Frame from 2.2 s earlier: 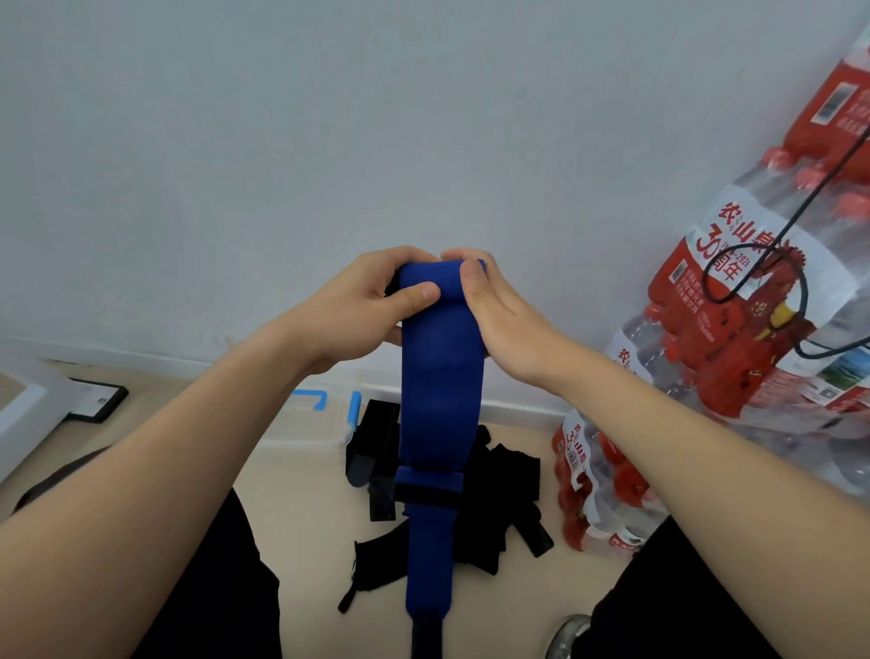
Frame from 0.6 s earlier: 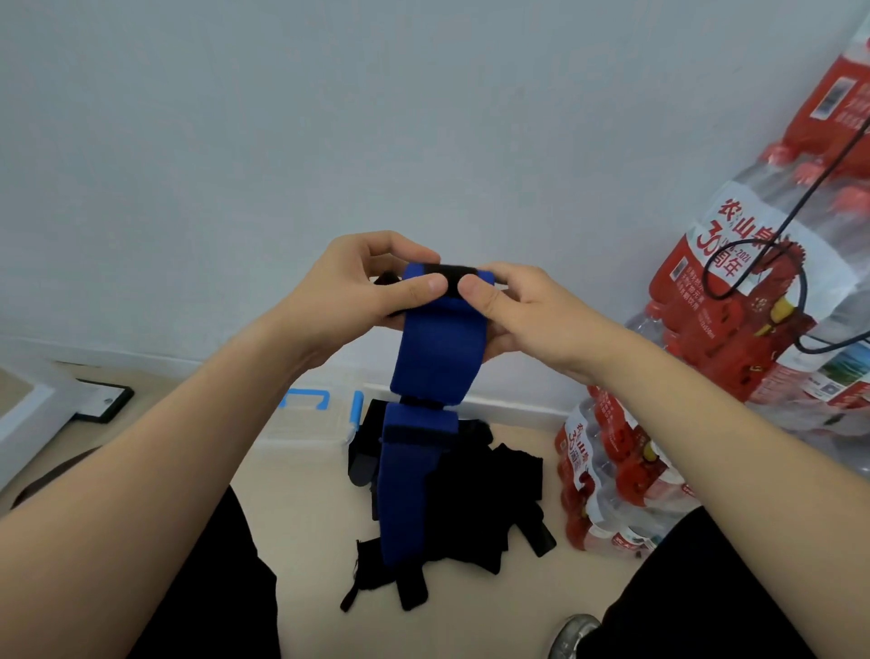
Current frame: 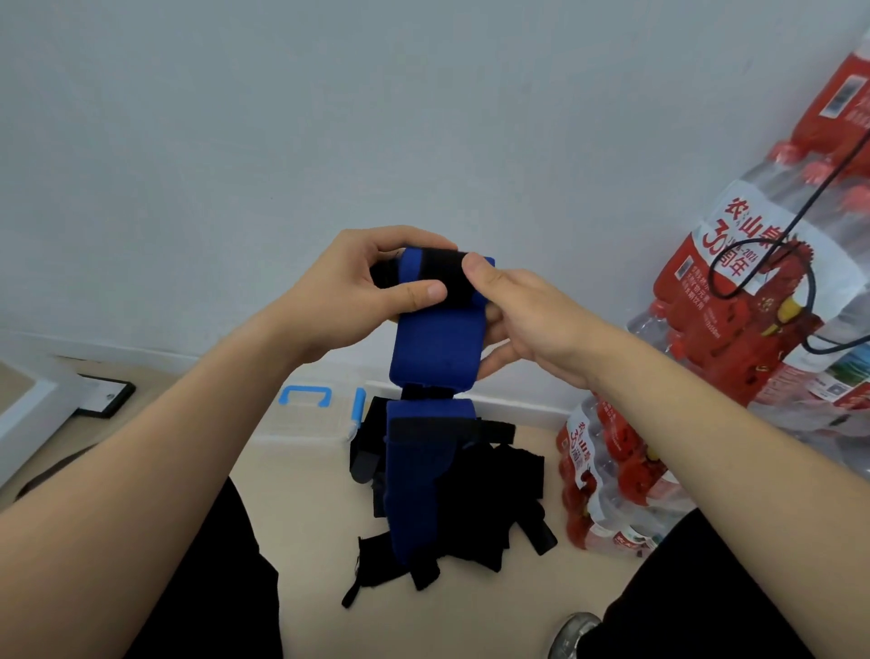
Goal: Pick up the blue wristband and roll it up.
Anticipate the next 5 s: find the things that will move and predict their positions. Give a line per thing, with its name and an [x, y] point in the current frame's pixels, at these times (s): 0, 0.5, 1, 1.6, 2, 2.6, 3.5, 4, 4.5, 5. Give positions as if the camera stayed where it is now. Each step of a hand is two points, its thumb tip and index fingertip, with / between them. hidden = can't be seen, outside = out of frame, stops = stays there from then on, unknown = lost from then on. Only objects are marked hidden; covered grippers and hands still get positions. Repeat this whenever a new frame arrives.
blue wristband: [439, 342] [445, 326] [445, 318] [436, 309] [439, 310] [453, 320] [450, 310] [449, 310] [451, 309] [443, 309]
left hand: [434, 288]/[445, 257] [437, 285]/[438, 261] [436, 266]/[443, 257] [424, 236]/[434, 249] [424, 226]/[443, 249] [439, 265]/[447, 244] [443, 269]/[445, 239] [437, 242]/[461, 255] [447, 258]/[450, 242] [442, 263]/[440, 215]
right hand: [465, 256]/[436, 304] [461, 257]/[451, 277] [455, 294]/[464, 242] [450, 293]/[459, 288] [445, 278]/[483, 241] [483, 278]/[448, 260] [472, 277]/[467, 242] [476, 253]/[464, 260] [477, 250]/[465, 255] [471, 307]/[451, 304]

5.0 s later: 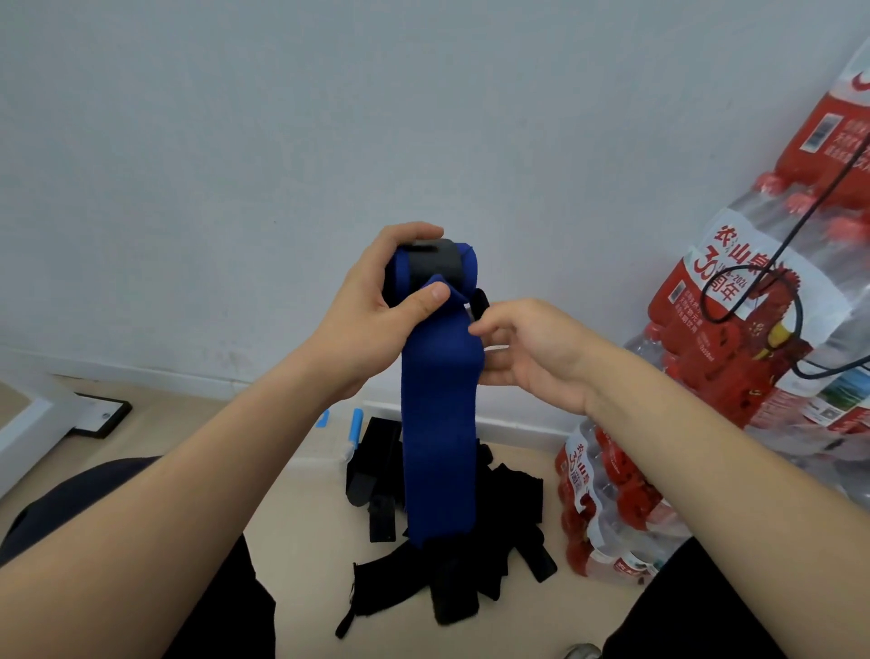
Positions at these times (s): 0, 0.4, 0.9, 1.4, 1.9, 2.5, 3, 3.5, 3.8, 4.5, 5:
blue wristband: [440, 333] [457, 350] [454, 330] [457, 329] [470, 317] [433, 293] [464, 310] [462, 311] [464, 307] [456, 339] [393, 386]
left hand: [440, 288]/[438, 242] [457, 326]/[455, 254] [447, 297]/[454, 263] [455, 292]/[451, 275] [468, 309]/[467, 256] [435, 311]/[437, 261] [442, 328]/[463, 291] [447, 269]/[469, 286] [468, 291]/[458, 261] [452, 322]/[453, 319] [414, 389]/[388, 344]
right hand: [468, 330]/[448, 327] [477, 271]/[435, 304] [476, 256]/[452, 285] [477, 280]/[482, 258] [516, 236]/[454, 289] [459, 305]/[456, 303] [473, 303]/[477, 282] [454, 285]/[474, 308] [478, 275]/[489, 286] [464, 282]/[462, 307] [421, 362]/[389, 373]

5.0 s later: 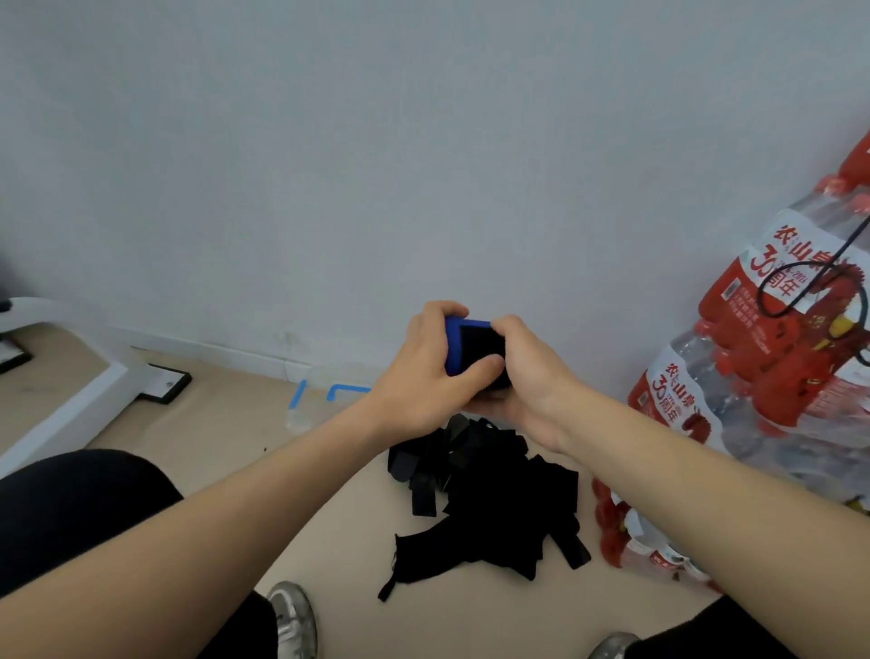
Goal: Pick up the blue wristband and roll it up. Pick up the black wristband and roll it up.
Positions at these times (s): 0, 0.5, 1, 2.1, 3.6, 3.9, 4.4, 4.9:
blue wristband: [474, 351] [363, 473] [346, 482] [335, 486] stops
black wristband with white logo: [438, 548] [438, 548] [438, 548] [500, 530] [472, 532] [465, 590] [451, 611] [459, 611]
left hand: [492, 355]/[466, 316] [371, 503]/[354, 459] [338, 506]/[337, 467] [484, 503]/[475, 502] [426, 504]/[441, 510] [403, 586]/[435, 578] [367, 582]/[376, 558] [430, 485]/[410, 477]
right hand: [494, 335]/[460, 344] [477, 497]/[475, 502] [506, 521]/[518, 526] [517, 570]/[518, 548] [531, 552]/[512, 542] [548, 584]/[521, 572] [534, 620]/[532, 613] [535, 548]/[540, 558]

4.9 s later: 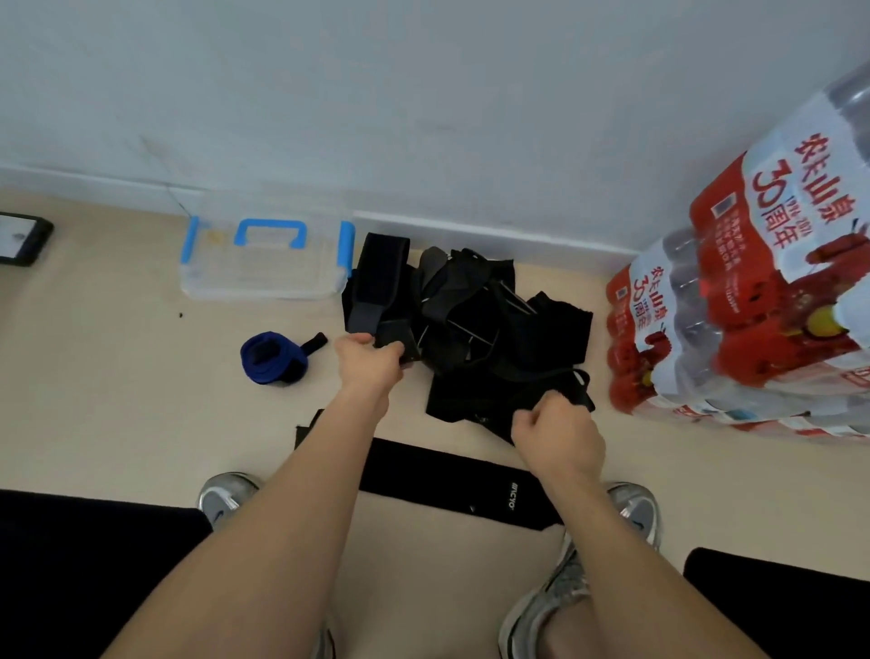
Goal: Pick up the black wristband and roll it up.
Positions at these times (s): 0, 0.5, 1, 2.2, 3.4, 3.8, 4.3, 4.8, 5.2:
black Xtep support brace: [379, 283] [461, 294] [470, 324] [548, 337] [551, 311] [551, 303] [573, 376] [572, 386] [572, 363]
black strap with yellow logo: [489, 397] [489, 397] [489, 397] [468, 375] [455, 393] [447, 375] [447, 389] [423, 376] [422, 374]
left hand: [397, 348]/[371, 338] [444, 286]/[450, 285] [428, 341]/[434, 345] [441, 318]/[457, 356] [378, 299]/[343, 283] [469, 428]/[469, 374] [434, 361]/[428, 362] [388, 334]/[407, 318] [392, 333]/[410, 320]
right hand: [533, 415]/[538, 425] [452, 326]/[449, 317] [503, 344]/[494, 326] [459, 356]/[457, 323] [515, 322]/[533, 335] [536, 312]/[557, 310] [574, 381]/[585, 370] [587, 395]/[577, 397] [584, 367]/[595, 376]

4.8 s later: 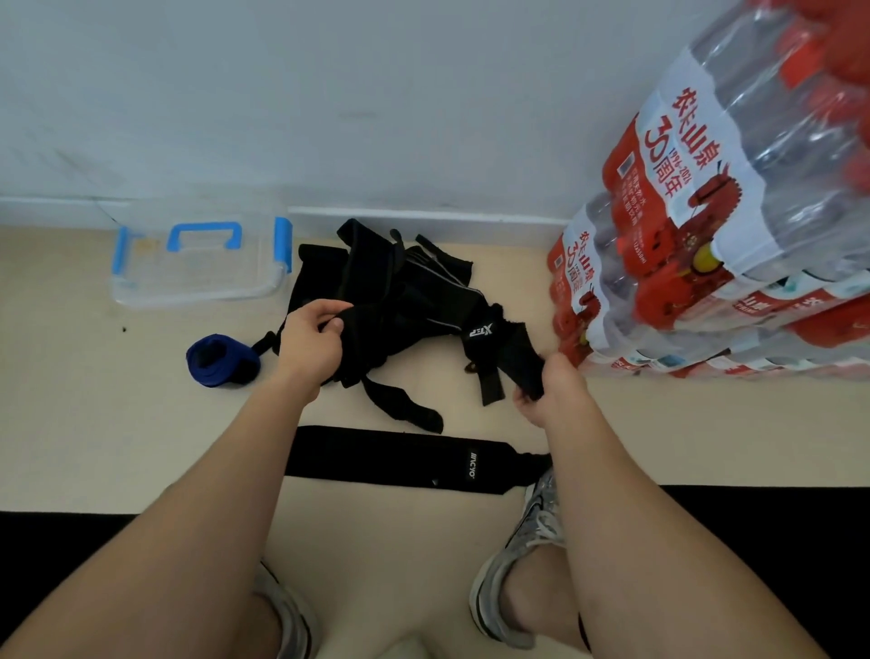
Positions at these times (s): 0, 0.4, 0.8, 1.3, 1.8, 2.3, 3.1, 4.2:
black Xtep support brace: [500, 347] [501, 328] [496, 334] stops
black brace with gray piping: [415, 288] [415, 288] [415, 288] [415, 288] [415, 288] [415, 288] [400, 282] [380, 314]
black strap with yellow logo: [374, 360] [371, 354] [379, 346] [378, 349] [382, 353] [374, 364] [312, 417] [312, 417]
left hand: [332, 322]/[349, 305] [336, 321]/[351, 306] [376, 310]/[389, 303] [346, 365]/[317, 347] [321, 389]/[294, 357] [314, 395]/[317, 366] [410, 312]/[364, 283] [341, 347]/[344, 348]
right hand: [530, 360]/[524, 363] [526, 334]/[539, 342] [395, 341]/[409, 333] [435, 359]/[433, 338] [476, 316]/[479, 311] [465, 349]/[468, 331] [426, 269]/[448, 246] [397, 413]/[370, 366]

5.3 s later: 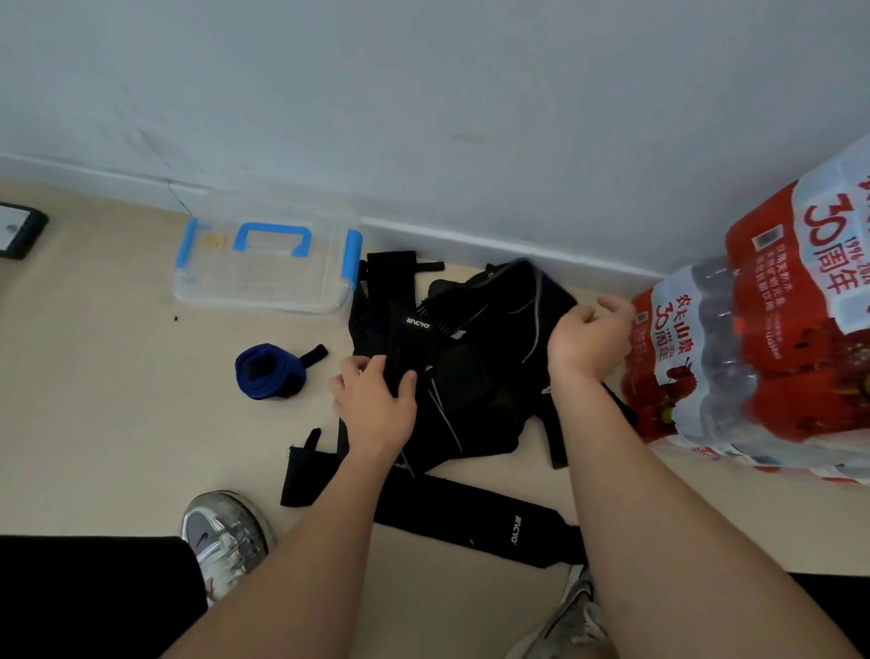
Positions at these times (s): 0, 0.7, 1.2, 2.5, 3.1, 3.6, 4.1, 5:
black wristband with white logo: [442, 511] [442, 511] [442, 511] [442, 511] [472, 529] [485, 523] [492, 599] [852, 176]
black wristband with white logo: [408, 351] [417, 239] [386, 396] [345, 437] [402, 544] [390, 534] [362, 551] [425, 73]
black brace with gray piping: [489, 360] [474, 355] stops
left hand: [409, 374]/[388, 366] [411, 165]/[435, 188] [350, 397]/[384, 399] [377, 391]/[395, 406] [442, 510]/[447, 508] [452, 475]/[453, 484] [426, 432]/[431, 467] unknown
right hand: [589, 313]/[596, 302] [454, 435]/[494, 377] [421, 369]/[466, 287] [522, 350]/[498, 337] [541, 558]/[554, 528] [532, 502]/[597, 510] [584, 498]/[611, 467] outside/[681, 104]

